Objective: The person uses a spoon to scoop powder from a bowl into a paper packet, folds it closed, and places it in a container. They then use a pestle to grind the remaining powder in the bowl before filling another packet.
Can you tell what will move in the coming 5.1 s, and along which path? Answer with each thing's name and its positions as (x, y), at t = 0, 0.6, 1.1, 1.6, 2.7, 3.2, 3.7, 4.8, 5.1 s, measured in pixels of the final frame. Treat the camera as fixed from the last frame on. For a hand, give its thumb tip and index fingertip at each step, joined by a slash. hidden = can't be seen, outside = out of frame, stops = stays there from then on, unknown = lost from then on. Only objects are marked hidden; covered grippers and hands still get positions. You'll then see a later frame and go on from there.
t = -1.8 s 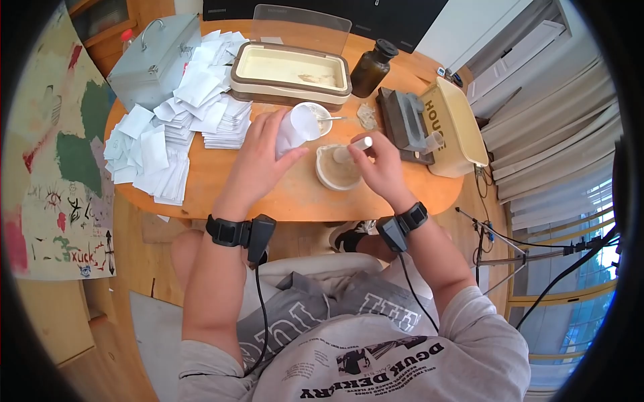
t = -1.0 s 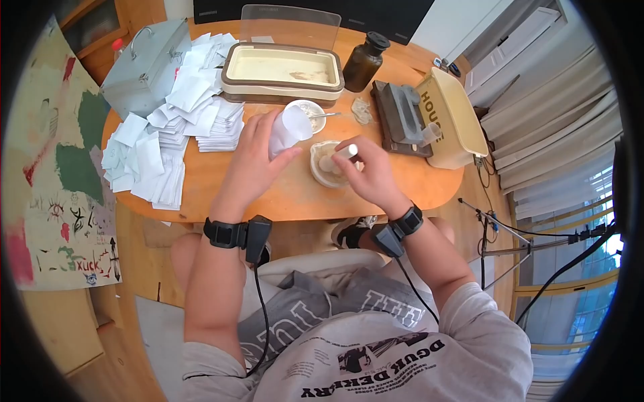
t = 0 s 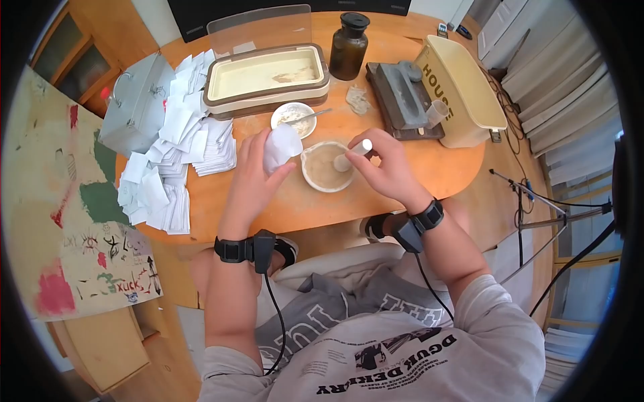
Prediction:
white paper packet: (282, 146) (288, 141) (290, 141) (299, 138) (295, 139) stops
white pestle: (353, 155) (341, 149) (347, 167) (356, 153) (335, 157) (350, 147) (349, 152) stops
left hand: (291, 165)/(268, 129) (297, 159)/(274, 123) (301, 161)/(274, 123) (309, 159)/(284, 119) (304, 159)/(281, 122) (302, 160)/(277, 122) stops
right hand: (349, 156)/(351, 150) (337, 154)/(340, 145) (346, 172)/(346, 163) (351, 159)/(354, 150) (331, 164)/(332, 153) (349, 149)/(351, 140) (349, 155)/(350, 145) stops

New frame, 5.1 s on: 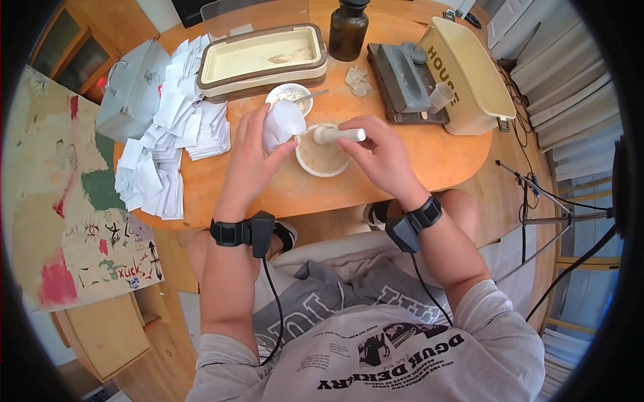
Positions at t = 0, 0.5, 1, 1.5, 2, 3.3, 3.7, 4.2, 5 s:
white pestle: (339, 136) (340, 143) (341, 139) (343, 142) (341, 137) (329, 143) (347, 132) (326, 147) (420, 76)
right hand: (343, 141)/(344, 129) (346, 147)/(346, 132) (343, 146)/(346, 132) (344, 137)/(353, 135) (350, 137)/(356, 134) (329, 146)/(332, 136) (340, 135)/(344, 127) (329, 148)/(332, 139) (425, 86)/(433, 87)

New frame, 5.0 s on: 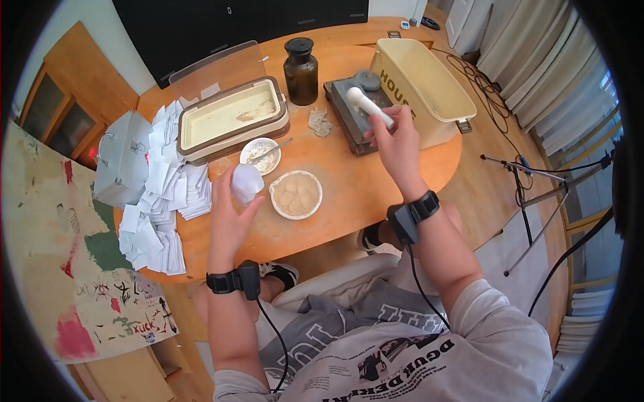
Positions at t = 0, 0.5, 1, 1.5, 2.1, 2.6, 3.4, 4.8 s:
white paper packet: (247, 183) (238, 182) (229, 182) (229, 184) (256, 192) (267, 194) (273, 194) (273, 194)
metal spoon: (271, 151) (271, 151) (271, 151) (250, 148) (320, 172) (320, 170) (312, 161) (302, 169)
left hand: (258, 199)/(232, 167) (251, 199)/(221, 169) (241, 196)/(213, 166) (238, 198)/(214, 171) (262, 209)/(244, 178) (273, 211)/(259, 182) (279, 210)/(263, 181) (280, 210)/(265, 182)
right hand: (373, 115)/(382, 113) (370, 122)/(381, 115) (299, 136)/(303, 124) (255, 139)/(258, 143) (334, 153)/(336, 163) (323, 154)/(326, 165) (323, 138)/(323, 153) (315, 145)/(318, 158)

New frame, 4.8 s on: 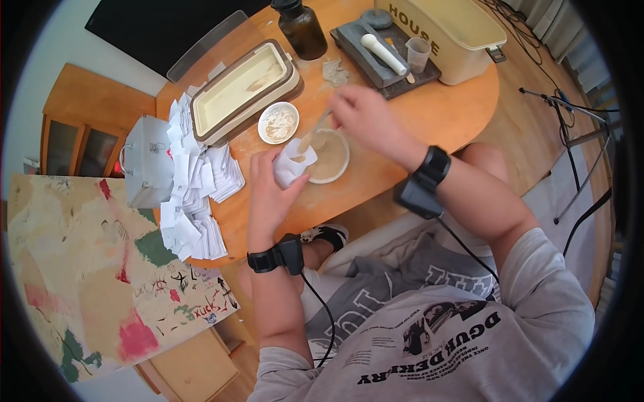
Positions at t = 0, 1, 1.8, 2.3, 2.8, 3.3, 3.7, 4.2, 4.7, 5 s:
white paper packet: (294, 162) (283, 159) (297, 162) (247, 159) (280, 160) (288, 162) (293, 163) (274, 158) (280, 162) (287, 164)
metal spoon: (315, 130) (333, 136) (304, 141) (325, 136) (331, 136) (331, 122) (296, 145) (334, 136) (334, 137) (335, 128)
left hand: (305, 177)/(282, 150) (294, 171)/(268, 148) (308, 174)/(284, 150) (266, 163)/(238, 149) (292, 171)/(264, 151) (300, 173)/(274, 153) (306, 174)/(281, 153) (290, 169)/(263, 152) (293, 173)/(266, 154) (298, 175)/(272, 155)
right hand: (326, 100)/(334, 113) (335, 114)/(341, 122) (321, 119)/(327, 124) (331, 120)/(340, 120) (337, 112)/(344, 125) (343, 94)/(347, 111) (317, 117)/(324, 125) (338, 115)/(346, 120) (341, 111)/(347, 125) (344, 103)/(350, 119)

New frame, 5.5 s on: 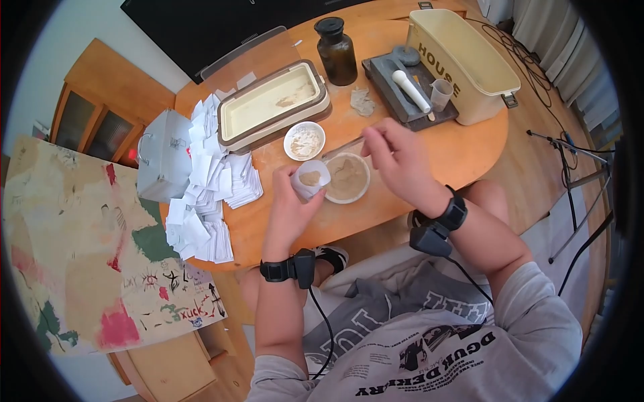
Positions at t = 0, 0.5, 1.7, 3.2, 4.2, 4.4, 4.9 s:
white paper packet: (311, 179) (277, 172) (315, 179) (312, 179) (283, 171) (305, 178) (312, 178)
metal spoon: (345, 146) (359, 156) (329, 161) (363, 139) (357, 167) (354, 170) (353, 142)
left hand: (320, 191)/(296, 168) (297, 180)/(269, 157) (327, 190)/(305, 168) (321, 192)/(297, 170) (304, 180)/(274, 160) (318, 187)/(292, 165) (323, 190)/(299, 169)
right hand: (362, 136)/(364, 145) (363, 145)/(372, 148) (343, 147)/(348, 154) (372, 118)/(375, 135) (361, 148)/(367, 159) (362, 146)/(366, 159) (370, 116)/(373, 132)

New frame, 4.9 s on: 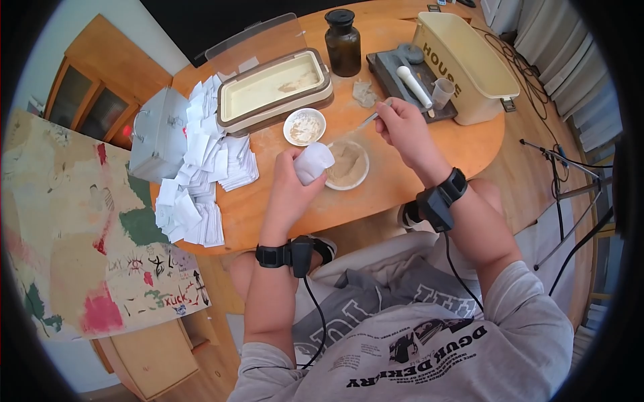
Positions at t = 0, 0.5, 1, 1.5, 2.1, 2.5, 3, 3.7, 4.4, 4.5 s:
white paper packet: (312, 163) (278, 153) (296, 156) (317, 162) (284, 155) (289, 158) (312, 156) (321, 192) (321, 190) (319, 187)
metal spoon: (356, 130) (358, 144) (358, 152) (342, 141) (359, 149) (364, 149) hidden hidden hidden hidden
left hand: (323, 176)/(300, 153) (301, 161)/(275, 143) (311, 165)/(284, 149) (327, 174)/(302, 152) (307, 162)/(274, 139) (316, 162)/(288, 145) (323, 164)/(314, 139) (304, 177)/(316, 160) (308, 178)/(316, 176) (307, 175)/(314, 174)
right hand: (375, 105)/(376, 121) (366, 131)/(375, 136) (366, 134)/(368, 148) (363, 118)/(364, 131) (366, 140)/(374, 144) (366, 143)/(370, 140) (350, 162)/(348, 138) (339, 179)/(323, 178) (327, 173)/(329, 170) (325, 172)/(327, 169)

